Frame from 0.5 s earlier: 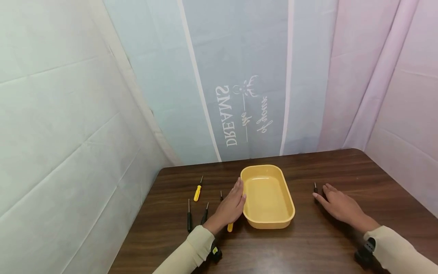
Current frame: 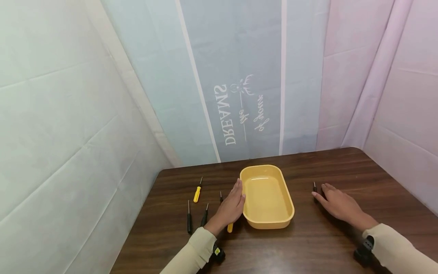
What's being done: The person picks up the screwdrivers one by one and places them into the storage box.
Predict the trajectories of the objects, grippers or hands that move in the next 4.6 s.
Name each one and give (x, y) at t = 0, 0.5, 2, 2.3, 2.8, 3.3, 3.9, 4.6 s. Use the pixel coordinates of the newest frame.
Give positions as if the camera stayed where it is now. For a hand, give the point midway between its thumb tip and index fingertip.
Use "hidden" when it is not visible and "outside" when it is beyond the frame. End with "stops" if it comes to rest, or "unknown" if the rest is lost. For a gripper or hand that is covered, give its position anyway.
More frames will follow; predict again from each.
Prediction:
small black screwdriver: (315, 193) (316, 192) (315, 191) (316, 190) (314, 190) (316, 189) (314, 186) (308, 181)
right hand: (325, 192) (324, 195) (325, 200) (324, 197) (325, 195) (325, 194) (320, 189) (315, 184)

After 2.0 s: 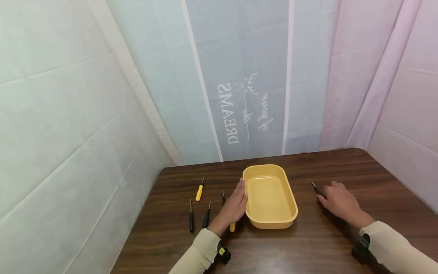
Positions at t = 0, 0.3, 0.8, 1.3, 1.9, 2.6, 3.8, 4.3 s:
small black screwdriver: (318, 191) (319, 190) (317, 190) (319, 189) (317, 186) (311, 181) (298, 178) (291, 179)
right hand: (329, 201) (328, 198) (329, 196) (329, 196) (324, 190) (319, 185) (304, 180) (297, 182)

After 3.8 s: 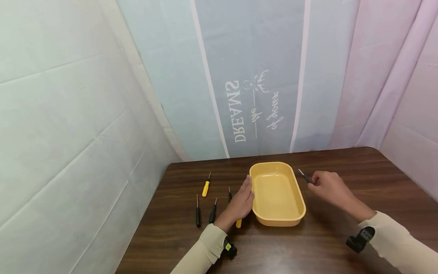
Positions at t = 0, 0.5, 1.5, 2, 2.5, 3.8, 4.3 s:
small black screwdriver: (307, 180) (300, 180) (288, 183) (283, 184) (280, 187) (273, 196) (271, 198)
right hand: (315, 186) (308, 188) (297, 189) (293, 191) (290, 196) (284, 204) (283, 204)

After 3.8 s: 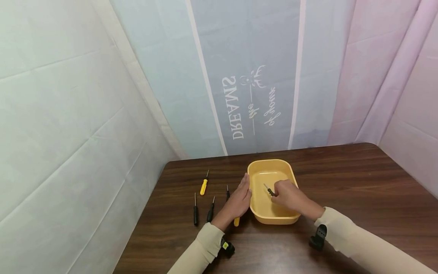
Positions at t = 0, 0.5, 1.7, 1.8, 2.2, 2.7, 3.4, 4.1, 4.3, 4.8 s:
right hand: (281, 200) (279, 199) (278, 202) (278, 203) (278, 204) (278, 207) (278, 203) (274, 188) (274, 181) (277, 172)

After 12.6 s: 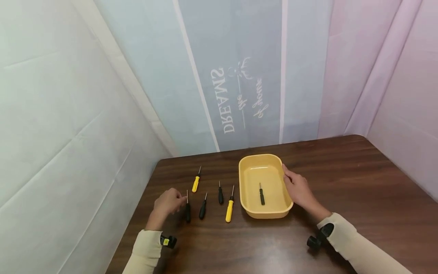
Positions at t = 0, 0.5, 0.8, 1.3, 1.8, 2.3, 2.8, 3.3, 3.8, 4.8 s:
long black screwdriver: (188, 209) (188, 209) (187, 209) (187, 210) (188, 211) (187, 207) (189, 201) (193, 197) (197, 197) (210, 195)
left hand: (186, 205) (183, 213) (184, 215) (185, 214) (187, 208) (186, 200) (188, 193) (192, 189) (196, 190) (210, 191)

